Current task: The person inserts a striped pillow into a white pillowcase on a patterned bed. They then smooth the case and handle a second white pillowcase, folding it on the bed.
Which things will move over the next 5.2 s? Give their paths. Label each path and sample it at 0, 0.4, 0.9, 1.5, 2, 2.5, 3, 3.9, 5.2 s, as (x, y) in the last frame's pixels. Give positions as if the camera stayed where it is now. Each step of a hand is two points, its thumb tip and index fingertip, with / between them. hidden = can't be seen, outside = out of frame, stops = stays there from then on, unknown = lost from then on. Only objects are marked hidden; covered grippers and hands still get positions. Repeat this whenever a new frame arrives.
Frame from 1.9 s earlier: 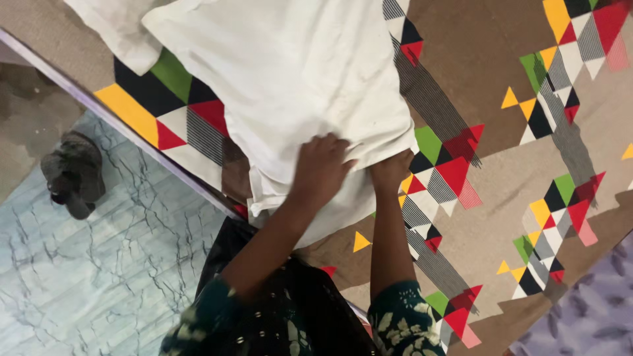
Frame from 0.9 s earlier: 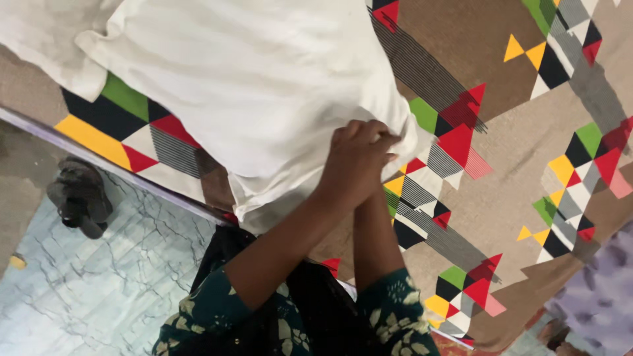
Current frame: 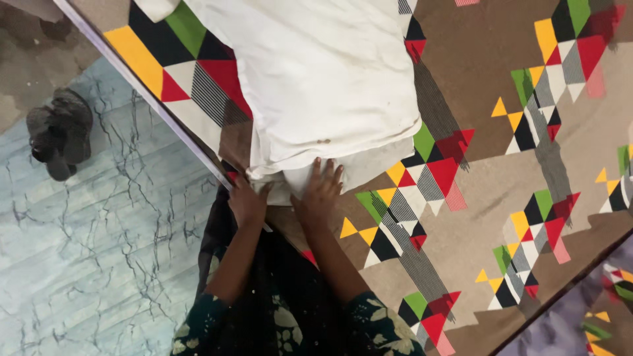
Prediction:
white pillowcase: (321, 74) (323, 76) (316, 86) (319, 84) (314, 90) (312, 99) (318, 102) (310, 100) (301, 96)
grey striped pillow: (351, 166) (350, 146) (347, 135) (345, 143) (345, 152) (344, 155) (349, 158) (368, 133) (352, 139)
left hand: (271, 186)/(241, 178) (287, 218)/(269, 200) (283, 152)/(281, 145) (308, 206)/(309, 194) (319, 200)/(322, 194) (316, 195)/(309, 178) (329, 181)/(334, 165) (344, 151)/(359, 121) (341, 150)/(354, 142)
right hand: (287, 189)/(320, 158) (318, 157)/(340, 135) (330, 145)/(354, 128) (302, 155)/(329, 137) (290, 162)/(303, 143) (302, 173)/(291, 165) (389, 171)/(382, 172) (359, 148)/(364, 141) (409, 149)/(402, 158)

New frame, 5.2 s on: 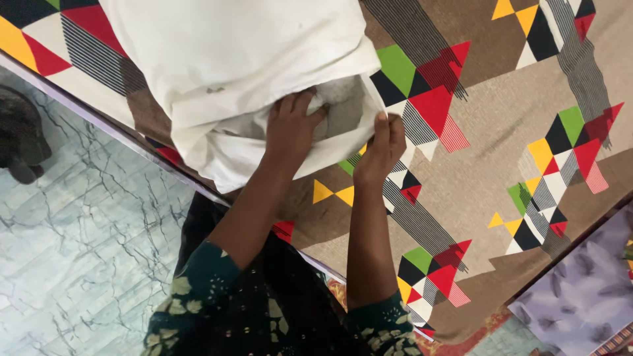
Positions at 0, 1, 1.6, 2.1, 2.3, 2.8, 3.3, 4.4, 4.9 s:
white pillowcase: (252, 59) (278, 83) (290, 92) (293, 91) (294, 99) (278, 104) (268, 115) (264, 111) (269, 115)
left hand: (310, 121)/(324, 110) (241, 195)/(229, 184) (237, 232)/(233, 242) (222, 200)/(218, 201) (223, 195)/(229, 195) (210, 221)/(217, 225) (222, 206)/(209, 201) (288, 179)/(294, 169) (299, 195)/(305, 183)
right hand: (385, 116)/(377, 126) (380, 145)/(372, 148) (450, 154)/(442, 155) (388, 169)/(376, 170) (391, 159)/(378, 162) (408, 155)/(398, 159) (392, 163)/(392, 167) (298, 173)/(315, 167) (268, 178)/(273, 168)

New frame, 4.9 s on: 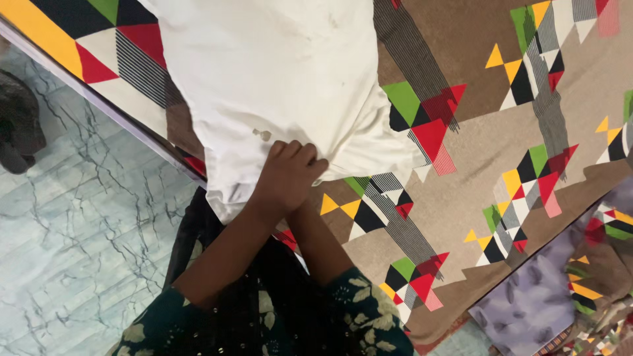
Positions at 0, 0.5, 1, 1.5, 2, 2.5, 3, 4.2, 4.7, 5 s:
white pillowcase: (282, 89) (284, 83) (283, 89) (279, 95) (270, 94) (271, 99) (273, 100) (276, 105) (290, 96) (279, 104)
left hand: (313, 175)/(320, 163) (262, 170)/(263, 165) (210, 142)/(204, 147) (189, 160)/(182, 165) (307, 185)/(309, 176) (295, 220)/(302, 205) (295, 221)/(294, 215) (325, 178)/(331, 160) (292, 196)/(304, 181) (224, 204)/(221, 179)
right hand: (271, 158)/(276, 147) (375, 164)/(375, 160) (399, 97)/(400, 92) (419, 120)/(415, 113) (402, 162)/(403, 161) (401, 164)/(399, 168) (412, 169)/(411, 170) (402, 131)/(404, 133) (398, 127)/(407, 124) (294, 184)/(295, 178)

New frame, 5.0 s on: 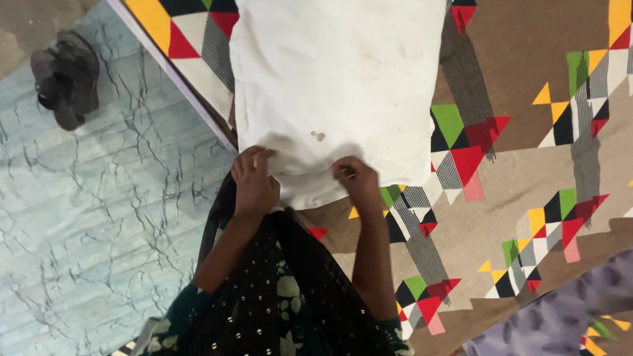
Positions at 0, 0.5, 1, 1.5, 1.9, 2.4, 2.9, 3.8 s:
white pillowcase: (336, 94) (331, 89) (330, 87) (345, 93) (332, 101) (322, 106) (339, 96) (313, 40)
left hand: (268, 178)/(271, 154) (264, 168)/(259, 161) (237, 170)/(231, 158) (288, 199)/(268, 194) (268, 212)/(255, 200) (262, 225)/(250, 216) (263, 162)/(259, 146) (293, 162)/(297, 127)
right hand: (333, 172)/(335, 167) (283, 182)/(285, 158) (272, 168)/(266, 150) (338, 195)/(333, 196) (396, 194)/(384, 183) (413, 184)/(408, 186) (422, 177)/(438, 178) (320, 154)/(349, 134)

